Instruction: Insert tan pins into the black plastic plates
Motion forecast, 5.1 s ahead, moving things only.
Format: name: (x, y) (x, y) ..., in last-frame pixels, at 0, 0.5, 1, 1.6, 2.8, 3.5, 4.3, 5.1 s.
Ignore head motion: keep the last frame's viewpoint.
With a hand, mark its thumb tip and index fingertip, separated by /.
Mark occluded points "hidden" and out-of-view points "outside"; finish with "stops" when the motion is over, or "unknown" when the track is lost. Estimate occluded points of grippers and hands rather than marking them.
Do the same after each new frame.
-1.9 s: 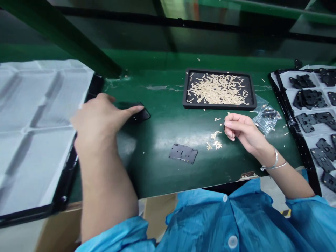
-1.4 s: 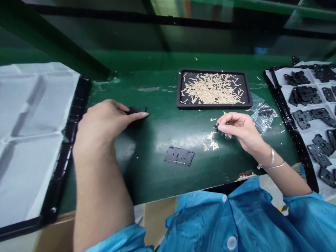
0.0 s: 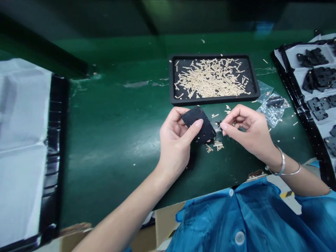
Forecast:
small black insert piece: (219, 125) (216, 131) (214, 132) (215, 134) (215, 136) (215, 136) (215, 136) (213, 133)
left hand: (206, 121)/(193, 118) (204, 120)/(188, 121) (204, 121)/(186, 119) (205, 121)/(187, 119) (206, 123)/(186, 120) (205, 123)/(186, 120) (206, 123)/(187, 121) (203, 122)/(184, 118)
right hand: (221, 126)/(227, 129) (220, 131)/(223, 135) (219, 133)/(222, 137) (213, 134)/(218, 135) (213, 135)/(218, 135) (213, 134)/(218, 135) (213, 134)/(219, 135) (206, 143)/(215, 131)

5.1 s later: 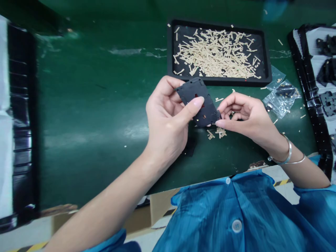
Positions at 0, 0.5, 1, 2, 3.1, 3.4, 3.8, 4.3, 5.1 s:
black plastic plate: (198, 102) (198, 103) (210, 101) (206, 98) (205, 96) (205, 98) (222, 40) outside outside
left hand: (210, 101)/(186, 95) (212, 101)/(188, 97) (221, 105)/(203, 92) (215, 95)/(208, 101) (212, 93)/(209, 107) (215, 96)/(210, 106) (197, 82)/(192, 88) (193, 80)/(192, 93) (216, 100)/(217, 112)
right hand: (210, 127)/(220, 115) (217, 113)/(221, 116) (213, 124)/(225, 121) (212, 120)/(217, 125) (218, 107)/(224, 118) (221, 100)/(220, 102) (231, 50)/(236, 61) (219, 109)/(221, 110) (219, 108)/(210, 108)

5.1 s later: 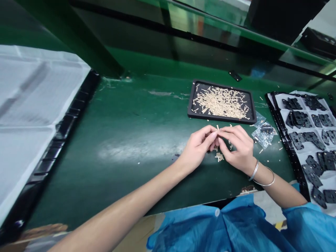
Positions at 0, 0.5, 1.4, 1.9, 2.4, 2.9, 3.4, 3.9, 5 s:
small black insert piece: (218, 131) (221, 135) (221, 132) (221, 131) (219, 134) (220, 135) (220, 139) stops
left hand: (221, 133)/(220, 141) (223, 138)/(220, 145) (221, 134)/(221, 141) (222, 134)/(220, 141) (218, 136)/(219, 145) (218, 138)/(217, 148) (222, 137)/(214, 148) (224, 142)/(215, 150) (226, 142)/(217, 140)
right hand: (222, 138)/(215, 138) (222, 135)/(223, 135) (243, 118)/(239, 117) (224, 134)/(222, 135) (221, 135)/(219, 136) (230, 129)/(227, 132) (228, 136)/(226, 139) (222, 141)/(223, 145) (220, 139)/(223, 140)

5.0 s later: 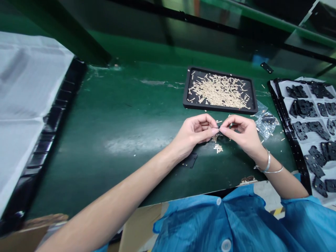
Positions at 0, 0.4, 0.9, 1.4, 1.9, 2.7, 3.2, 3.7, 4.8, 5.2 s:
black plastic plate: (188, 160) (188, 160) (188, 160) (180, 145) (208, 120) (205, 122) (206, 123) stops
left hand: (223, 132)/(214, 130) (225, 131)/(217, 125) (224, 133)/(213, 130) (184, 147)/(180, 146) (215, 120)/(203, 117) (211, 120)/(203, 120) (214, 121)/(204, 121) (214, 121)/(204, 121) (210, 124)/(205, 119) (212, 123)/(207, 119)
right hand: (218, 130)/(221, 131) (219, 129)/(222, 131) (219, 132)/(224, 131) (222, 131)/(226, 132) (220, 134)/(223, 135) (220, 132)/(223, 136) (219, 133)/(222, 137) (219, 133)/(223, 138) (215, 134)/(219, 136) (215, 133)/(219, 135)

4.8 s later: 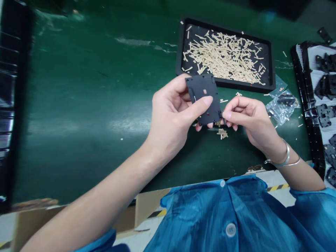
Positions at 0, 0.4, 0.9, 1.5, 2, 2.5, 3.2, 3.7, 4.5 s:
black plastic plate: (204, 99) (204, 100) (203, 99) (202, 97) (202, 100) (201, 101) (201, 101) (202, 101) (211, 95)
left hand: (214, 100)/(207, 94) (216, 100)/(209, 94) (216, 100)/(207, 95) (213, 99)/(202, 99) (215, 101)/(207, 98) (221, 100)/(206, 98) (224, 101)/(206, 98) (222, 98)/(207, 98) (222, 96)/(209, 97)
right hand: (221, 116)/(226, 118) (220, 115)/(226, 118) (220, 115)/(226, 120) (223, 113)/(229, 119) (222, 114)/(228, 121) (219, 116)/(225, 119) (220, 115)/(225, 118) (220, 114)/(227, 118) (223, 107)/(228, 113)

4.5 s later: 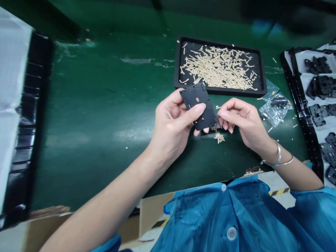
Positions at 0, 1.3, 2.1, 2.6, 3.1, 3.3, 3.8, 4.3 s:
black plastic plate: (199, 107) (200, 107) (205, 111) (206, 109) (202, 109) (202, 108) (203, 111) (207, 111)
left hand: (212, 105)/(201, 106) (214, 106)/(203, 106) (219, 110)/(206, 113) (218, 109)/(209, 112) (213, 105)/(205, 106) (213, 105)/(206, 106) (211, 108)/(209, 108) (216, 109)/(212, 111)
right hand: (216, 113)/(221, 118) (218, 114)/(219, 121) (218, 124)/(221, 127) (212, 132)/(219, 125) (210, 124)/(217, 120) (210, 125)/(217, 121) (222, 118)/(217, 119) (205, 134)/(217, 125)

